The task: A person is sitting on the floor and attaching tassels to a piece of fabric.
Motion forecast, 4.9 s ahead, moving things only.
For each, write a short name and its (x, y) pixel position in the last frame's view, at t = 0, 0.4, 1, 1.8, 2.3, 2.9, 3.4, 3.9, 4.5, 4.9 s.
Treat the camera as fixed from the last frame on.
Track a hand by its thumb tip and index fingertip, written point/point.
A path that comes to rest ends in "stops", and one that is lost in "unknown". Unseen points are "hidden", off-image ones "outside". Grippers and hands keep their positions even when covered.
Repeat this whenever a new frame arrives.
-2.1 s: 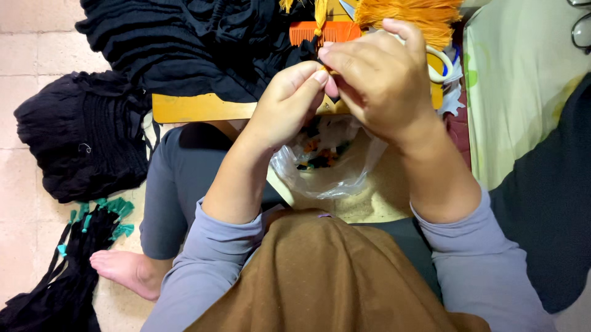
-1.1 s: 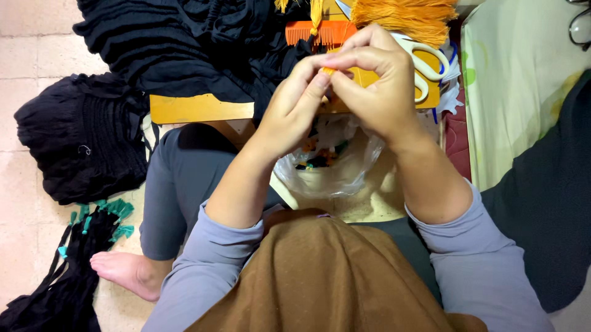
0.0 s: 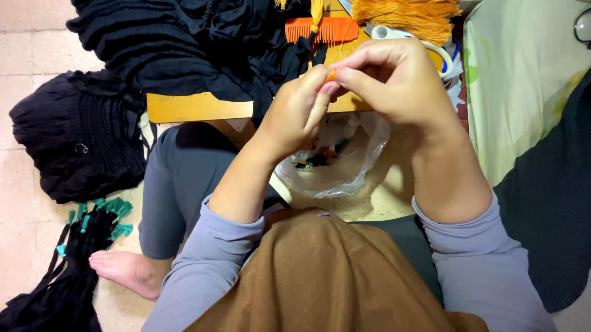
orange thread bundle: (332, 74) (330, 71) (368, 31) (340, 39) (323, 43) (315, 57) (315, 57) (311, 55) (314, 55) (325, 46)
black fabric drawstring: hidden hidden (325, 89) (312, 69) (310, 69) (297, 70) (294, 70) (299, 73) (308, 82) (314, 66)
left hand: (332, 87)/(344, 77) (334, 79)/(334, 85) (329, 90)/(323, 87) (312, 39)/(316, 35) (314, 49)/(311, 47) (311, 70)/(309, 67) (313, 62)/(308, 64) (309, 61)/(309, 46) (315, 59)/(312, 62) (325, 72)/(325, 49)
right hand: (335, 72)/(333, 77) (336, 65)/(331, 66) (395, 17)/(388, 21) (325, 36)/(322, 35) (325, 43)/(324, 47) (319, 51)/(318, 58) (328, 34)/(307, 55) (327, 40)/(308, 56) (322, 58)/(334, 55) (329, 52)/(337, 53)

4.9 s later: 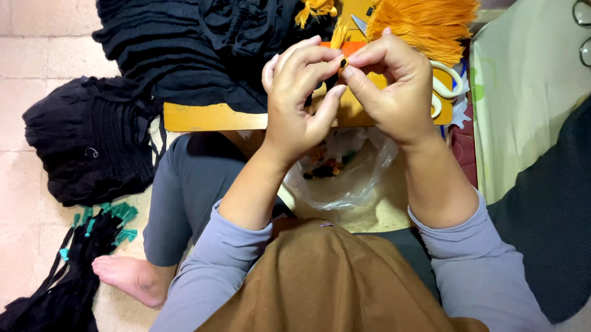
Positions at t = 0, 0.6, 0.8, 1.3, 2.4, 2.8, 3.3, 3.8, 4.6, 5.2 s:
orange thread bundle: (343, 63) (338, 74) (338, 73) (337, 75) hidden hidden (339, 77) (342, 70) (293, 53) (305, 53)
black fabric drawstring: (331, 81) (321, 88) (320, 89) (324, 105) (321, 105) (311, 122) (312, 126) (312, 127) (310, 91) (317, 77)
finished orange tassel: (338, 37) (338, 38) (338, 38) (340, 45) (347, 48) (339, 127) (339, 127) (339, 119) (335, 103) (337, 103)
left hand: (341, 87)/(343, 66) (330, 79)/(336, 79) (334, 76)/(339, 74) (331, 76)/(336, 70) (329, 63)/(339, 81) (327, 64)/(318, 84) (336, 78)/(324, 89) (340, 72)/(334, 82) (297, 48)/(295, 63) (313, 50)/(312, 63)
right hand: (345, 68)/(354, 70) (343, 77)/(339, 65) (347, 71)/(342, 69) (352, 68)/(345, 68) (331, 87)/(329, 84) (339, 75)/(331, 75) (342, 87)/(335, 51) (351, 64)/(351, 64) (356, 139)/(370, 117) (368, 81)/(371, 81)

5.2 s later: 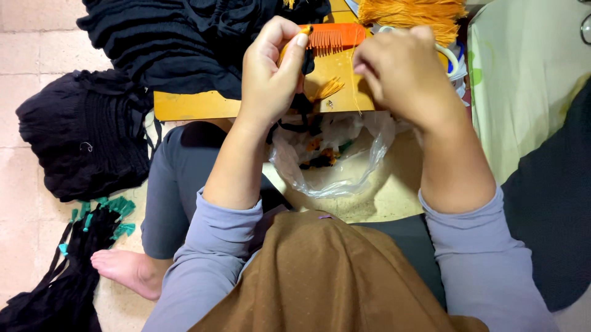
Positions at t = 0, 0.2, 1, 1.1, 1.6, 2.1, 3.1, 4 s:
orange thread bundle: (294, 39) (297, 38) (334, 49) (340, 53) (339, 72) (319, 43) (331, 73) (337, 60)
black fabric drawstring: (307, 63) (309, 63) (308, 113) (310, 113) (306, 115) (300, 106) (310, 120) (311, 120)
single thin orange thread: (354, 81) (357, 81) (349, 76) (356, 66) (358, 51) (331, 53) (342, 55) (342, 53)
left hand: (302, 35)/(301, 49) (306, 36)/(306, 48) (334, 48)/(330, 62) (342, 53)/(332, 66) (338, 70)/(333, 80) (312, 43)/(317, 55) (339, 72)/(329, 84) (335, 61)/(330, 72)
right hand: (361, 68)/(364, 68) (363, 65)/(362, 65) (346, 69)/(352, 71) (344, 56)/(347, 65) (357, 25)/(354, 32) (340, 69)/(334, 68) (344, 51)/(339, 50) (349, 49)/(347, 48)

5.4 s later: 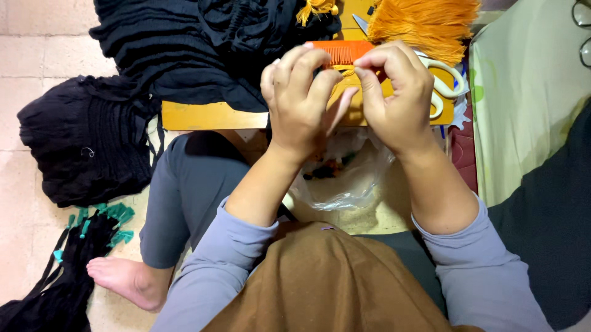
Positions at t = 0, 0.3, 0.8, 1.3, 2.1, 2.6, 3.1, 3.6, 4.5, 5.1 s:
orange thread bundle: (342, 69) (343, 73) (343, 66) (345, 69) (327, 84) (341, 94) (339, 96) (346, 93) (329, 88) (329, 91)
black fabric drawstring: hidden hidden (338, 101) (331, 111) (323, 116) (320, 122) (321, 121) (323, 119) (339, 102) (340, 110)
single thin orange thread: hidden hidden hidden hidden (342, 82) (343, 86) (341, 87) (345, 84) (330, 80) (328, 83)
left hand: (351, 84)/(334, 79) (334, 70)/(328, 80) (343, 73)/(342, 72) (341, 63)/(344, 70) (341, 82)/(335, 84) (342, 84)/(336, 91) (340, 86)/(335, 95) (342, 83)/(334, 90) (318, 69)/(318, 75) (324, 82)/(323, 91)
right hand: (363, 63)/(360, 67) (357, 67)/(354, 72) (361, 63)/(359, 66) (352, 70)/(355, 74) (345, 80)/(346, 80) (352, 86)/(353, 86) (344, 86)/(344, 89) (345, 79)/(352, 81) (346, 83)/(345, 87) (346, 71)/(338, 67)

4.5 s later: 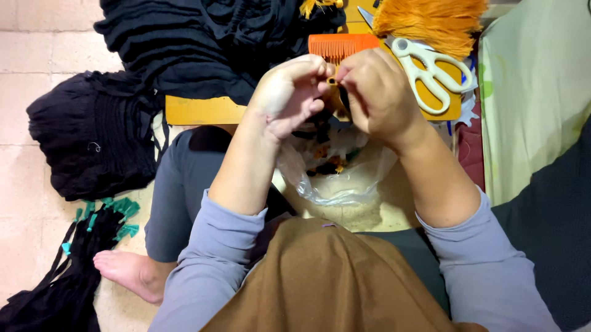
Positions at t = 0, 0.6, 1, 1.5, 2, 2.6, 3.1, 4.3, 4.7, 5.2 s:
orange thread bundle: (332, 84) (332, 86) (328, 94) (334, 103) (329, 102) (328, 105) (331, 96) (350, 65) (347, 73) (367, 49)
black fabric drawstring: (343, 98) (343, 106) (321, 116) (319, 116) (318, 116) (320, 121) (326, 113) hidden (312, 89) (332, 79)
left hand: (322, 64)/(321, 70) (328, 77)/(326, 87) (328, 74)/(323, 81) (328, 79)/(327, 81) (321, 74)/(319, 81) (327, 78)/(325, 83) (325, 82)/(322, 87) (332, 70)/(333, 76) (332, 75)/(329, 83) (340, 79)/(335, 76)
right hand: (350, 78)/(349, 83) (350, 66)/(342, 62) (337, 76)/(340, 78) (341, 83)/(339, 82) (334, 81)/(348, 79) (335, 85)/(336, 86) (332, 76)/(336, 78) (384, 29)/(384, 32) (330, 77)/(334, 73) (371, 41)/(371, 43)

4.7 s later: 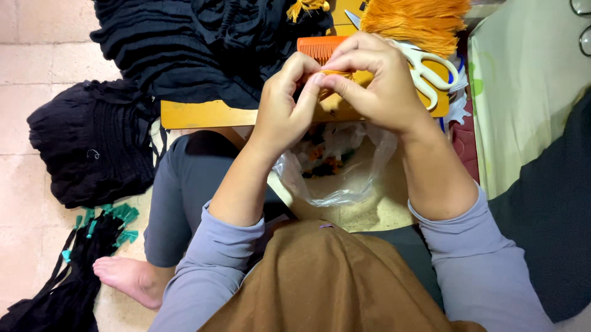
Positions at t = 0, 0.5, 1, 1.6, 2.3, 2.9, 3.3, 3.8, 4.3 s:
orange thread bundle: (334, 74) (354, 50) (328, 66) (342, 74) (326, 76) (321, 74) (329, 70) (327, 71) (326, 75)
black fabric drawstring: (301, 90) (320, 80) (299, 78) (304, 84) (298, 78) (292, 80) (292, 77) (296, 77) (292, 81)
left hand: (321, 76)/(318, 83) (328, 80)/(323, 77) (315, 68)/(314, 69) (325, 83)/(324, 84) (320, 82)/(312, 71) (323, 74)/(319, 81) (323, 65)/(318, 78) (323, 75)/(323, 70) (323, 72)/(322, 78)
right hand: (319, 78)/(323, 74) (358, 43)/(358, 44) (331, 80)/(326, 61) (333, 85)/(334, 62) (346, 86)/(331, 85) (326, 80)/(315, 68) (325, 78)/(328, 51) (329, 72)/(331, 68) (325, 77)/(326, 72)

